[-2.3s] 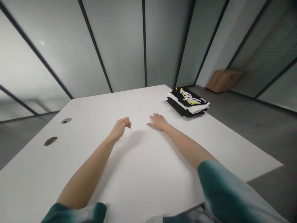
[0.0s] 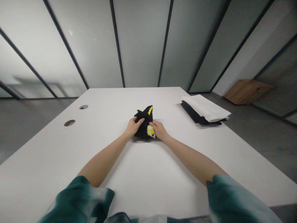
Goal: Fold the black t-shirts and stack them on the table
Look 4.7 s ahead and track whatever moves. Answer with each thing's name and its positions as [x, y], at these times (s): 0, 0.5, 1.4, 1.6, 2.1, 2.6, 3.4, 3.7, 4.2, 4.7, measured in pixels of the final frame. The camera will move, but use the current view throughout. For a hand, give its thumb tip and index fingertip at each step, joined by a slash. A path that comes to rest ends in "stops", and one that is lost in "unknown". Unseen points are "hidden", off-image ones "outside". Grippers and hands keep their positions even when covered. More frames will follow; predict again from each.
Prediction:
black t-shirt with white and yellow print: [145, 123] [147, 125] [147, 120] [147, 120] [149, 120] [134, 123] [98, 121] [86, 125] [91, 125] [74, 132]
left hand: [145, 119]/[143, 119] [129, 118]/[130, 117] [137, 119]/[135, 118] [142, 122]/[142, 117] [143, 130]/[144, 125] [93, 116]/[92, 114] [112, 120]/[106, 116] [109, 120]/[103, 117] [113, 121]/[111, 118] [95, 118]/[88, 115]
right hand: [149, 122]/[151, 128] [162, 113]/[161, 116] [151, 132]/[151, 118] [146, 137]/[145, 126] [159, 114]/[161, 119] [192, 109]/[185, 107] [181, 108]/[176, 113] [178, 108]/[175, 113] [174, 111]/[173, 115] [179, 112]/[178, 112]

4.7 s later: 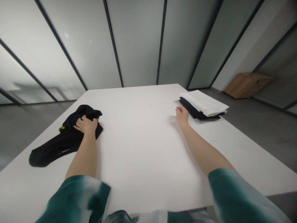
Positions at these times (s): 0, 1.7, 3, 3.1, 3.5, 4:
off-white t-shirt: [205, 103] [137, 119] [144, 118] [143, 117] [142, 118] [143, 120]
right hand: [177, 108]/[176, 108] [141, 131]/[142, 117] [149, 126]/[146, 122] [148, 127]/[146, 124] [154, 120]/[154, 122] [157, 121]/[156, 116]

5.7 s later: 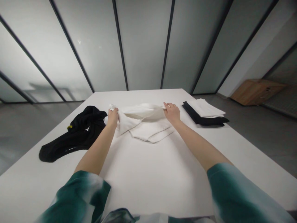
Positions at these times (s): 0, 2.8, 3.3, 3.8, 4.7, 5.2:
off-white t-shirt: [144, 121] [130, 121] [111, 116] [98, 113] [97, 121] [97, 121]
white t-shirt: [206, 108] [206, 108] [206, 108] [206, 108] [206, 107] [177, 109]
left hand: [118, 109]/[115, 106] [112, 93]/[110, 92] unknown
right hand: [165, 110]/[163, 105] [177, 99]/[172, 102] [181, 112]/[178, 114] [176, 115]/[175, 117] [202, 116]/[204, 112] [172, 119]/[169, 116]

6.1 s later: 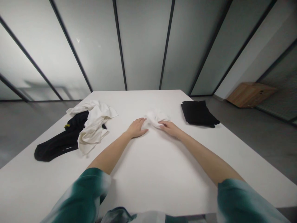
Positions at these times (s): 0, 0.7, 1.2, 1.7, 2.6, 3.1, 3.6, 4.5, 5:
white t-shirt: [155, 119] [149, 117] [145, 120] [147, 120] [146, 119] [150, 119] [151, 122] [147, 121] [118, 122]
left hand: [147, 130]/[146, 120] [146, 126]/[147, 120] [132, 115]/[135, 115] [145, 124]/[144, 118] [135, 114]/[133, 117] [143, 122]/[143, 125] [115, 115]/[115, 115] [135, 108]/[137, 111] unknown
right hand: [159, 127]/[157, 126] [159, 131]/[154, 127] [155, 133]/[151, 128] [154, 135]/[150, 132] [159, 124]/[161, 124] [165, 119]/[165, 124] [189, 112]/[187, 115] [171, 113]/[168, 116] [170, 119]/[169, 123]

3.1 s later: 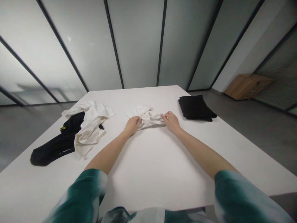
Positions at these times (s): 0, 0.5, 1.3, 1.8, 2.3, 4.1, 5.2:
white t-shirt: [147, 116] [149, 120] [144, 119] [115, 121] [90, 123] [81, 128] [81, 128]
black t-shirt with pink print: [196, 107] [196, 107] [196, 107] [196, 107] [196, 107] [166, 92] [139, 116]
left hand: [141, 120]/[141, 123] [112, 115]/[112, 114] [132, 106]/[134, 109] unknown
right hand: [162, 115]/[163, 121] [186, 107]/[184, 111] [168, 109]/[166, 113] [168, 116]/[167, 119] [166, 117]/[167, 121] [178, 94]/[175, 92] [160, 112]/[160, 117]

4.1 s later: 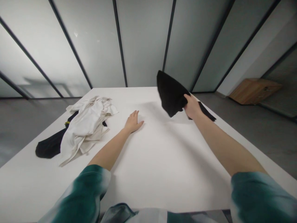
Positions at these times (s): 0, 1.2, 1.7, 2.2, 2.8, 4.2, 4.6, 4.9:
black t-shirt with pink print: [172, 93] [143, 115] [148, 113] [147, 113] [146, 114] hidden hidden [92, 115]
left hand: [142, 121]/[139, 111] [120, 104]/[125, 103] [123, 111]/[124, 110] [128, 111]/[129, 109] unknown
right hand: [184, 95]/[180, 93] [164, 113]/[163, 118] [179, 112]/[178, 111] [163, 118]/[162, 110] [154, 109]/[155, 111] [194, 107]/[187, 111] [191, 108]/[186, 111] [183, 111]/[182, 113]

